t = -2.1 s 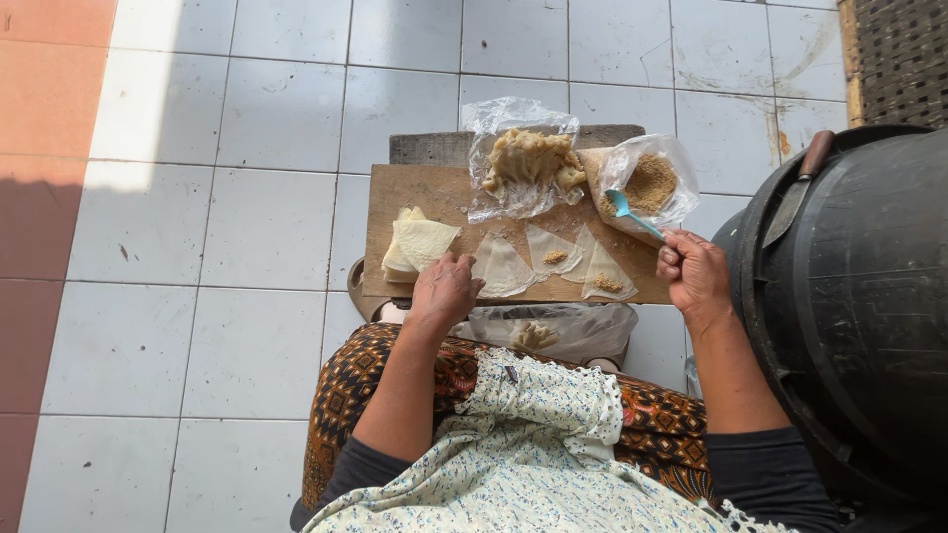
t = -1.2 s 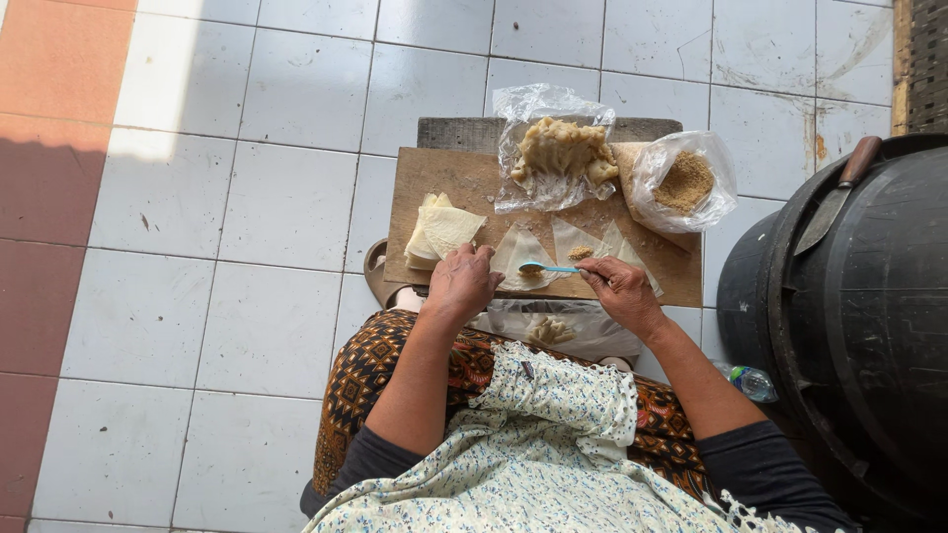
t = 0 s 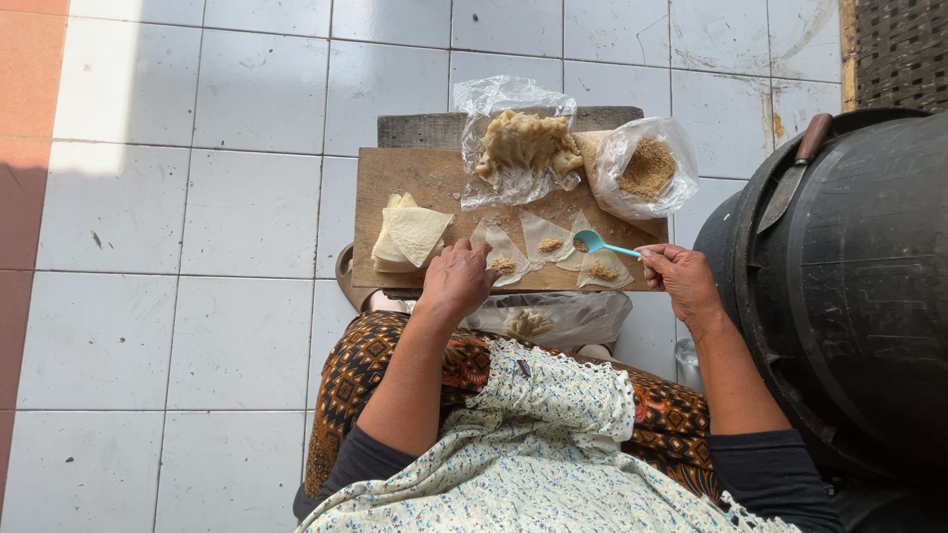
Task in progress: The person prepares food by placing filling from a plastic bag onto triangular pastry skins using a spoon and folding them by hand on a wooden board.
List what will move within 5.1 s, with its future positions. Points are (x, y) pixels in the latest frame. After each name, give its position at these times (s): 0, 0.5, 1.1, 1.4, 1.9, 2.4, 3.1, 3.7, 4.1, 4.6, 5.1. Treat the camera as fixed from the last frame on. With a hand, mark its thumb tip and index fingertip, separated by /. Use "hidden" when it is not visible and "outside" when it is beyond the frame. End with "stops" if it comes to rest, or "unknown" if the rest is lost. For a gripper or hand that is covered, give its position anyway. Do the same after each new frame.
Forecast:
light blue plastic spoon: (609, 247) (504, 263) (503, 260) (498, 259) (471, 271) (520, 224) (663, 186) (543, 238) (468, 271) (476, 266) (638, 197)
left hand: (497, 274)/(486, 251) (445, 276)/(447, 273) (448, 270)/(443, 264) (443, 270)/(440, 268) (435, 276)/(432, 276) (432, 272)/(428, 277) (433, 272)/(424, 280) (431, 273)/(429, 276) (431, 272)/(428, 277) (433, 270)/(427, 278) (455, 266)/(442, 269)
right hand: (643, 254)/(636, 254) (539, 261)/(532, 263) (540, 259)/(534, 262) (535, 259)/(529, 261) (504, 277)/(501, 267) (556, 242)/(554, 239) (684, 204)/(682, 203) (584, 246)/(578, 244) (501, 277)/(497, 268) (510, 268)/(504, 267) (668, 218)/(659, 215)

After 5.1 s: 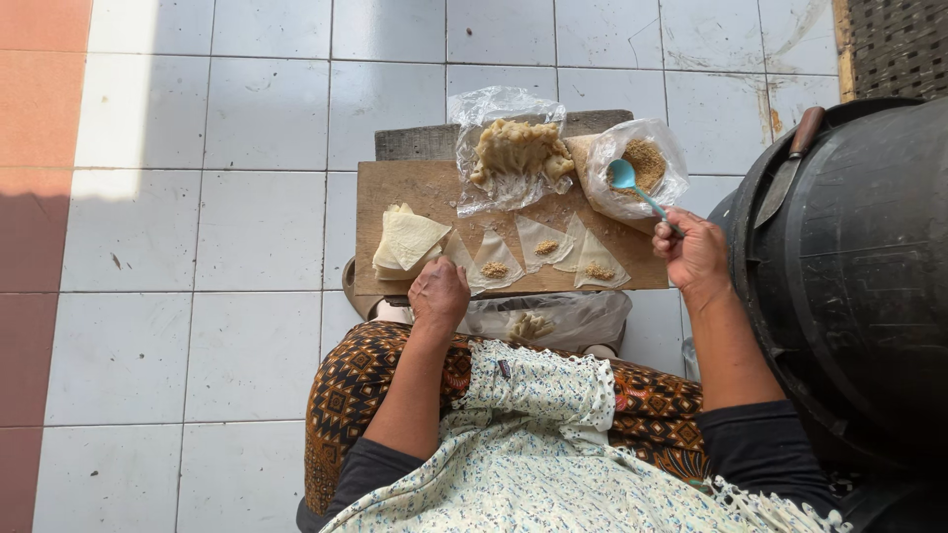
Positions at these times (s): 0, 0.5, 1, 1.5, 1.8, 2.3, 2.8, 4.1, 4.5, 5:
light blue plastic spoon: (640, 194) (664, 176) (666, 185) stops
triangular pastry skin: (493, 264) (493, 264) (507, 258) (504, 260) (500, 259) (498, 253) (500, 253) (503, 252) (503, 250) (503, 243)
left hand: (462, 267)/(450, 271) (479, 255)/(476, 247) (493, 250)/(489, 249) (493, 262)/(493, 247) (483, 260)/(489, 244) (501, 274)/(499, 267) (499, 266)/(498, 265) (495, 271)/(499, 269) (492, 273)/(496, 264) (500, 272)/(496, 248)
right hand: (671, 214)/(663, 211) (658, 210)/(692, 180) (527, 275)/(532, 265) (523, 273)/(523, 264) (523, 272)/(515, 263) (522, 286)/(509, 276) (515, 264)/(512, 256) (519, 276)/(515, 266) (525, 279)/(512, 259) (513, 278)/(510, 247)

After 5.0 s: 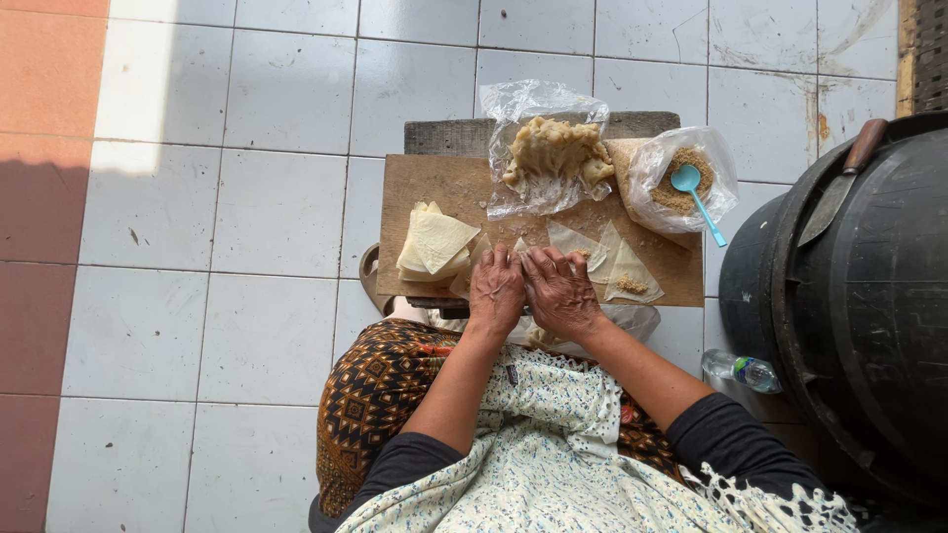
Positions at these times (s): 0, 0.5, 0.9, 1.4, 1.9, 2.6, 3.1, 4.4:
triangular pastry skin: (521, 250) (522, 240) (542, 251) (558, 309) hidden hidden hidden hidden
triangular pastry skin: (572, 241) (572, 241) (572, 241) (572, 241) (604, 239) (601, 231) (608, 224) (584, 229)
left hand: (516, 277)/(512, 252) (513, 256)/(512, 233) (526, 249)/(509, 242) (530, 255)/(512, 264) (562, 271)/(544, 260) (555, 252)/(550, 239) (559, 256)/(562, 239) (551, 259)/(549, 257)
right hand: (529, 285)/(528, 252) (525, 258)/(529, 230) (542, 253)/(542, 249) (559, 311)/(556, 293) (596, 248)/(601, 236) (584, 245)/(578, 235) (589, 263)/(578, 251) (566, 257)/(566, 250)

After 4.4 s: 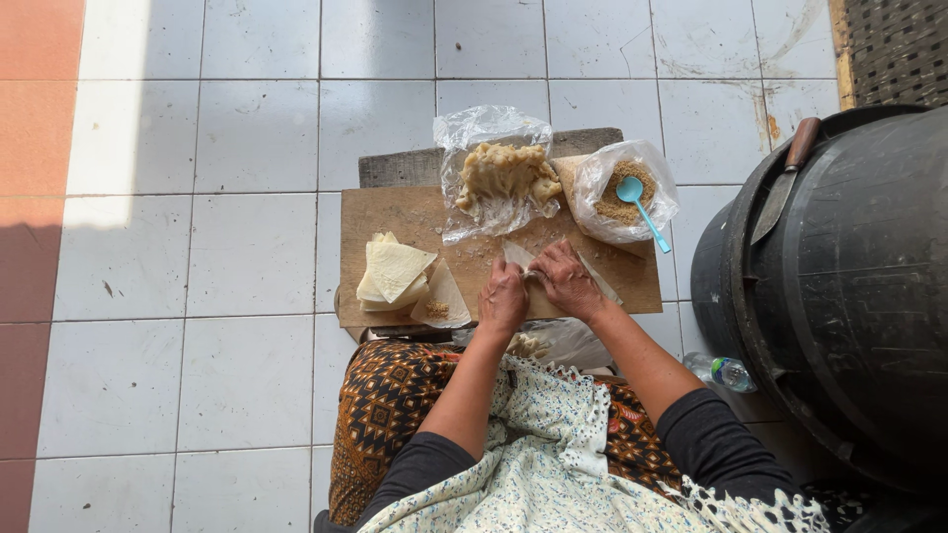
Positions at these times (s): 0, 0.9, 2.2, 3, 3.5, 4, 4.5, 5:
triangular pastry skin: (520, 261) (480, 286) (464, 285) (508, 333) hidden hidden hidden hidden
triangular pastry skin: (604, 286) (604, 286) (604, 286) (604, 286) (599, 279) (595, 277) (536, 278) (528, 281)
left hand: (521, 277)/(519, 274) (500, 299)/(498, 297) (496, 296)/(497, 281) (516, 275)/(514, 273) (578, 295)/(560, 290) (574, 291)/(569, 288) (515, 287)/(512, 281) (518, 289)/(516, 273)
right hand: (534, 274)/(533, 268) (529, 296)/(520, 289) (517, 298)/(514, 264) (533, 330)/(529, 319) (617, 298)/(625, 293) (605, 293)/(611, 286) (549, 300)/(549, 291) (544, 291)/(536, 280)

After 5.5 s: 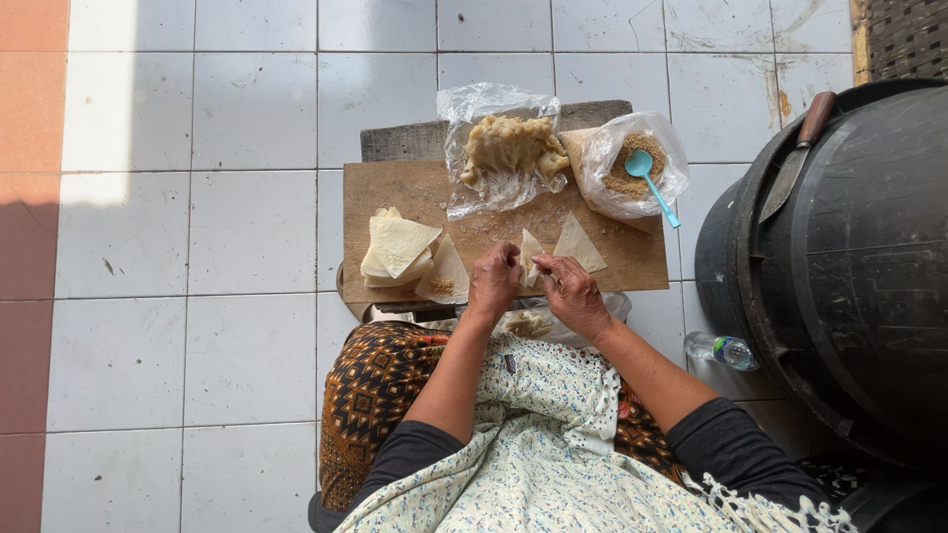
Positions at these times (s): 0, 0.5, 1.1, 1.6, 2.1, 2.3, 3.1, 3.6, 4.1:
left hand: (518, 265)/(515, 253) (517, 263)/(515, 252) (517, 265)/(519, 255) (523, 274)/(528, 263) (522, 269)/(529, 268) (526, 279)/(528, 270) (520, 273)/(521, 269) (523, 280)/(518, 279) (519, 274)/(520, 270)
right hand: (546, 278)/(536, 259) (540, 279)/(531, 260) (542, 283)/(534, 265) (542, 291)/(529, 280) (543, 271)/(541, 257) (544, 268)/(541, 259) (538, 272)/(536, 265) (544, 282)/(533, 273) (547, 282)/(536, 262)

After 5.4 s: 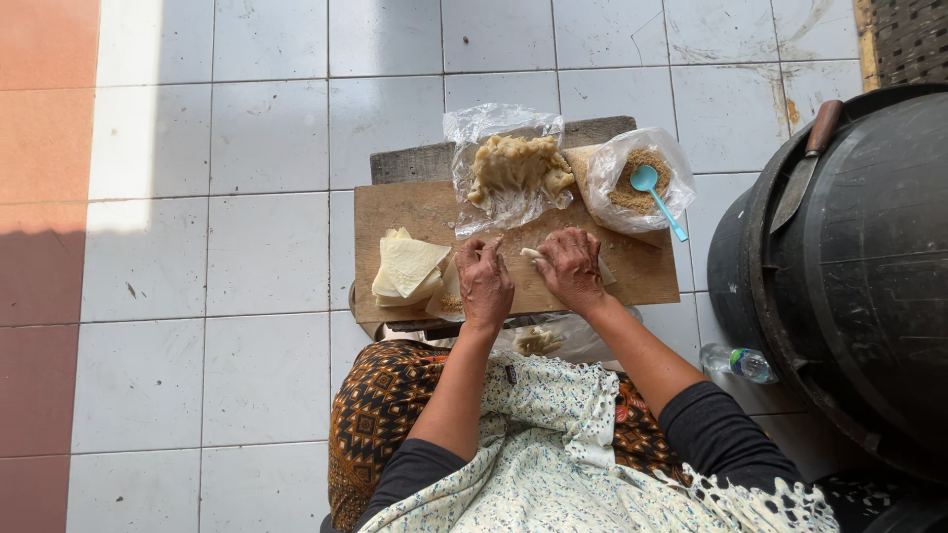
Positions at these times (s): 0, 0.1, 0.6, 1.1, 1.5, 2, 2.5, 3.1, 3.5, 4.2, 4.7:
light blue plastic spoon: (658, 200) (658, 200) (658, 200) (658, 200) (658, 200) (645, 190) (645, 194) (584, 269) (566, 283) (645, 192) (645, 198)
triangular pastry skin: (604, 271) (604, 271) (598, 254) (583, 254) (561, 265) stops
left hand: (498, 257)/(498, 242) (506, 257)/(506, 243) (560, 269)/(550, 259) (554, 265)/(547, 262) (535, 274)/(534, 267) (526, 270)/(525, 270) (539, 272)/(535, 271) (524, 277)/(514, 273) (520, 276)/(512, 272) (522, 275)/(518, 272) (536, 267)/(534, 259)
right hand: (535, 263)/(538, 249) (544, 278)/(548, 274) (602, 276)/(612, 269) (586, 280)/(594, 276) (579, 287)/(581, 280) (652, 219)/(661, 216) (668, 219)/(667, 217) (621, 283)/(616, 280) (604, 300)/(604, 290) (654, 218)/(661, 195) (567, 292)/(576, 288)

